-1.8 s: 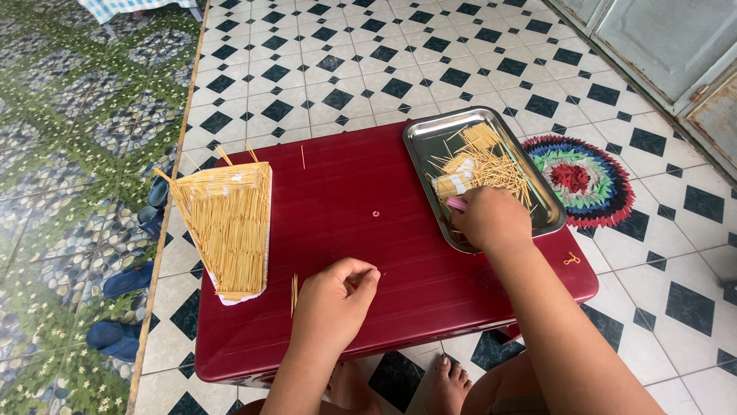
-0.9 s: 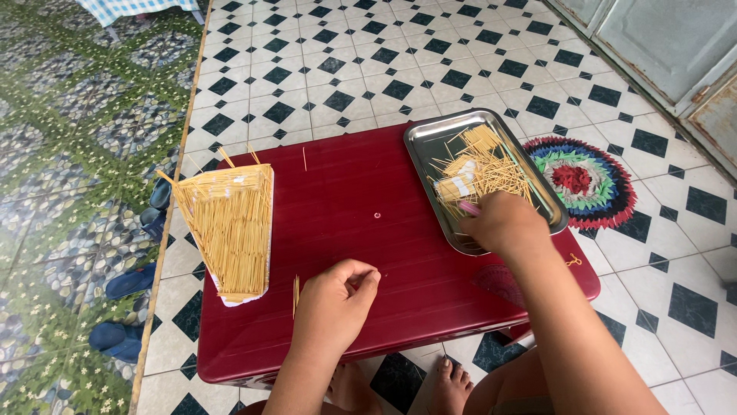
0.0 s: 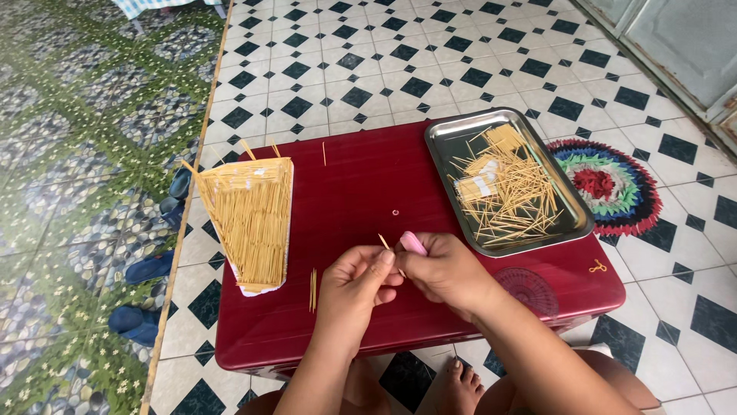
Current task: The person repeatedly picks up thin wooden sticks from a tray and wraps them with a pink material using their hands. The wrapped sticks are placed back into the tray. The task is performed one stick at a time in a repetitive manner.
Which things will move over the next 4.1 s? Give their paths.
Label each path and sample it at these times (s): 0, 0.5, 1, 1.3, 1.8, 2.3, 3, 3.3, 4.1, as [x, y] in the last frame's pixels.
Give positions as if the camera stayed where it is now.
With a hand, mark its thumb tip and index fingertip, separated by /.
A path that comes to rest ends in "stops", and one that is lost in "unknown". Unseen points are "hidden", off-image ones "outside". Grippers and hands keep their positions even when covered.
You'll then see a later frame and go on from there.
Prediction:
pink nail file: [413, 243] [420, 250] [440, 255] [436, 244] [429, 235] [409, 248] [440, 234] [433, 245] [430, 248]
thin wooden stick: [390, 255] [368, 252] [375, 251] [376, 255] [378, 251] [388, 256] stops
thin wooden stick: hidden [400, 256] [439, 282] [437, 280] [437, 280] [437, 280] [437, 280] hidden hidden
left hand: [391, 255]/[395, 257] [367, 248]/[374, 253] [381, 257]/[379, 249] [378, 259]/[384, 249] [384, 259]/[383, 250] [390, 265]/[391, 259] [391, 264]/[392, 260] [383, 262]/[384, 257] [383, 261]/[384, 258]
right hand: [395, 255]/[414, 269] [415, 265]/[423, 273] [439, 269]/[443, 270] [428, 253]/[428, 255] [428, 246]/[424, 247] [400, 258]/[390, 246] [413, 248]/[413, 231] [396, 255]/[405, 241] [395, 256]/[408, 248]

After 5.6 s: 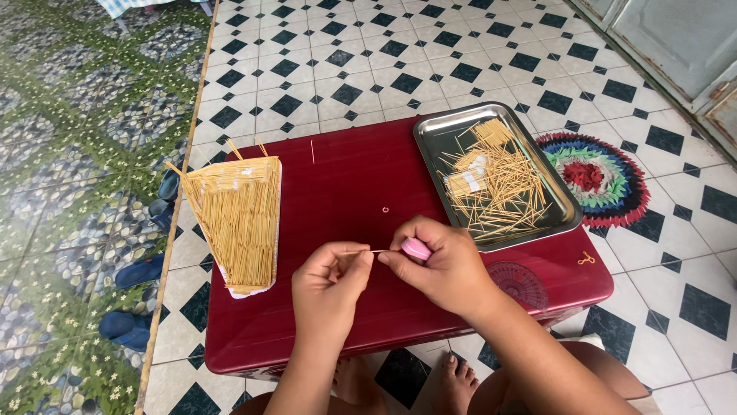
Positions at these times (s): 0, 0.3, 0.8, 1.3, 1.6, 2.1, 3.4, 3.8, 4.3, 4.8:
pink nail file: [416, 248] [415, 249] [421, 250] [420, 248] [419, 246] [418, 245] [425, 263] [416, 260] [407, 241] [395, 240]
thin wooden stick: [371, 251] [368, 251] [382, 259] [384, 259] [382, 257] [383, 257] [302, 281] [298, 289] stops
thin wooden stick: [426, 275] [426, 275] [426, 275] [426, 275] [426, 275] [426, 275] [426, 275] [418, 271] [388, 256] [378, 254]
left hand: [369, 255]/[369, 252] [369, 253]/[374, 249] [382, 262]/[387, 258] [388, 265]/[388, 255] [382, 263]/[387, 254] [382, 261]/[388, 254] [304, 283]/[298, 286] [380, 275]/[384, 269] [395, 272]/[395, 264] [380, 263]/[384, 257]
right hand: [381, 258]/[396, 254] [384, 263]/[392, 248] [386, 258]/[391, 239] [387, 258]/[398, 240] [389, 259]/[395, 233] [388, 258]/[400, 242] [432, 281]/[434, 270] [416, 277]/[427, 272] [395, 258]/[398, 266] [391, 247]/[385, 252]

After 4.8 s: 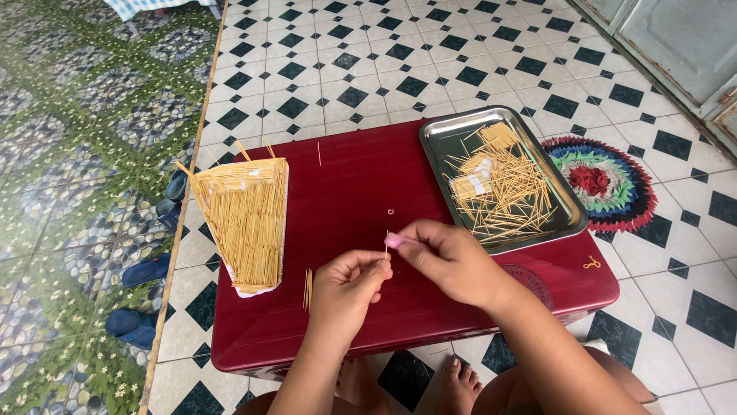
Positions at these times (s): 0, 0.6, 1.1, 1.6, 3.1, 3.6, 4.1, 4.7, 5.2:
pink nail file: [402, 241] [411, 239] [419, 228] [423, 231] [414, 247] [406, 256] [415, 240] [411, 255] [410, 254]
left hand: [387, 263]/[390, 259] [386, 267]/[393, 264] [383, 264]/[396, 263] [385, 266]/[393, 263] [390, 271]/[394, 274] [389, 262]/[387, 260] [387, 264]/[388, 259] [386, 266]/[393, 266] [385, 264]/[394, 266]
right hand: [398, 248]/[392, 253] [400, 253]/[396, 239] [408, 239]/[406, 220] [412, 241]/[413, 231] [395, 256]/[400, 258] [398, 267]/[393, 259] [408, 250]/[403, 241] [402, 264]/[397, 259] [406, 264]/[399, 257]

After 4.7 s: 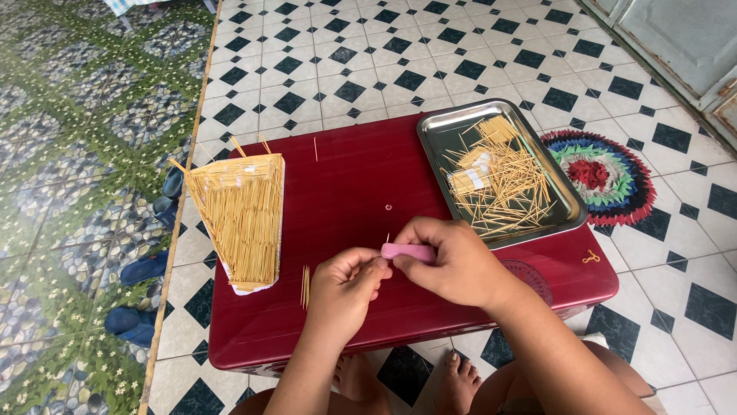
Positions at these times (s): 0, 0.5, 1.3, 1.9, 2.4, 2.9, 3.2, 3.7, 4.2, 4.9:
pink nail file: [409, 251] [407, 250] [412, 258] [421, 250] [419, 249] [416, 247] [428, 238] [423, 246] [421, 246] [433, 231]
thin wooden stick: [385, 256] [385, 257] [373, 251] [382, 256] [384, 258] [375, 252] [377, 254] [387, 259] [389, 262] [298, 280]
left hand: [384, 262]/[391, 262] [383, 261]/[391, 262] [377, 256]/[381, 257] [385, 260]/[385, 258] [387, 262]/[387, 263] [379, 251]/[382, 254] [382, 254]/[384, 257] [389, 262]/[392, 262] [390, 263]/[392, 265] [292, 282]/[294, 283]
right hand: [400, 260]/[394, 255] [404, 260]/[396, 253] [393, 276]/[396, 265] [395, 270]/[385, 233] [394, 274]/[392, 239] [387, 281]/[396, 232] [396, 248]/[404, 223] [392, 255]/[392, 239] [394, 258]/[393, 238] [414, 241]/[412, 220]

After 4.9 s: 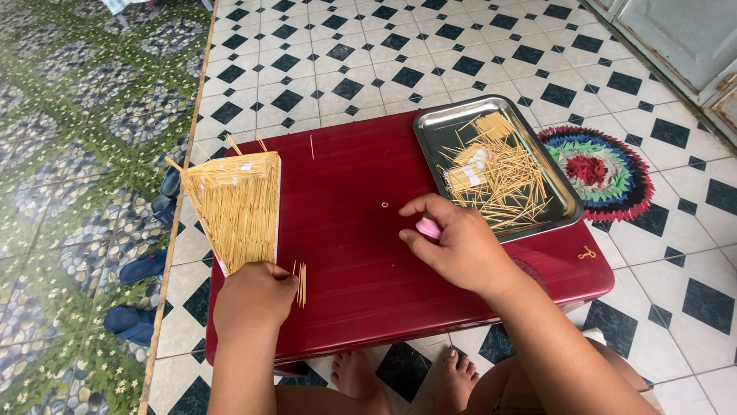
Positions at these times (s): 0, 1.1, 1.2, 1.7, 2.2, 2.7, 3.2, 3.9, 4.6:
pink nail file: [428, 228] [505, 202] [506, 201] [417, 235] [416, 229] [399, 243] [402, 237] [407, 231] [408, 227]
thin wooden stick: hidden hidden hidden [383, 243] [372, 253] [377, 256] [377, 260] [380, 260] [364, 253]
left hand: [288, 280]/[291, 282] [361, 261]/[364, 273] [362, 261]/[365, 271] [381, 255]/[386, 246] [372, 246]/[378, 249] [377, 257]/[381, 251] [378, 258]/[383, 255] [381, 259]/[387, 260] [366, 257]/[374, 255]
right hand: [409, 238]/[407, 217] [499, 201]/[515, 216] [504, 204]/[517, 222] [389, 254]/[391, 258] [409, 230]/[393, 241] [393, 258]/[386, 243] [398, 249]/[390, 236] [404, 242]/[397, 228] [402, 239]/[397, 224]

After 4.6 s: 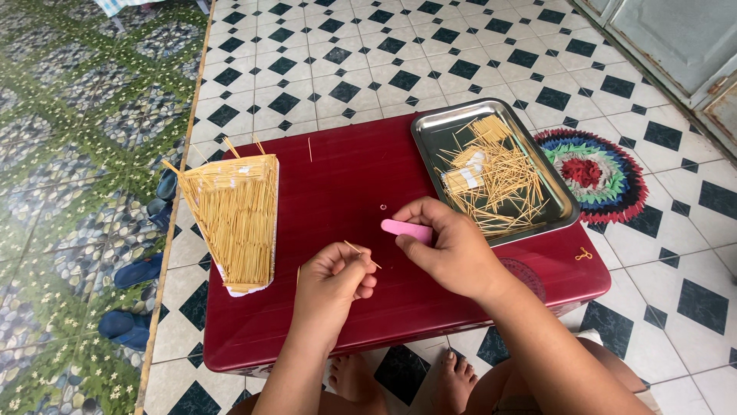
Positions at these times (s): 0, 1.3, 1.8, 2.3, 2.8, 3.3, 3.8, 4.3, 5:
pink nail file: [407, 229] [402, 234] [396, 246] [405, 235] [415, 239] [413, 243] [412, 247] [418, 237] [412, 245]
thin wooden stick: [363, 255] [376, 257] [377, 260] [378, 260] [381, 261] [388, 262] [387, 262] [367, 257] [386, 262]
left hand: [365, 259]/[373, 257] [376, 260]/[380, 253] [376, 258]/[384, 255] [377, 259]/[385, 257] [384, 264]/[388, 264] [388, 271]/[394, 267] [388, 271]/[393, 266] [370, 253]/[371, 260] [387, 268]/[386, 273]
right hand: [401, 241]/[396, 226] [399, 245]/[390, 229] [392, 259]/[382, 245] [398, 247]/[393, 233] [397, 256]/[387, 229] [396, 260]/[397, 248] [391, 263]/[394, 247] [397, 250]/[396, 229] [390, 260]/[389, 242]

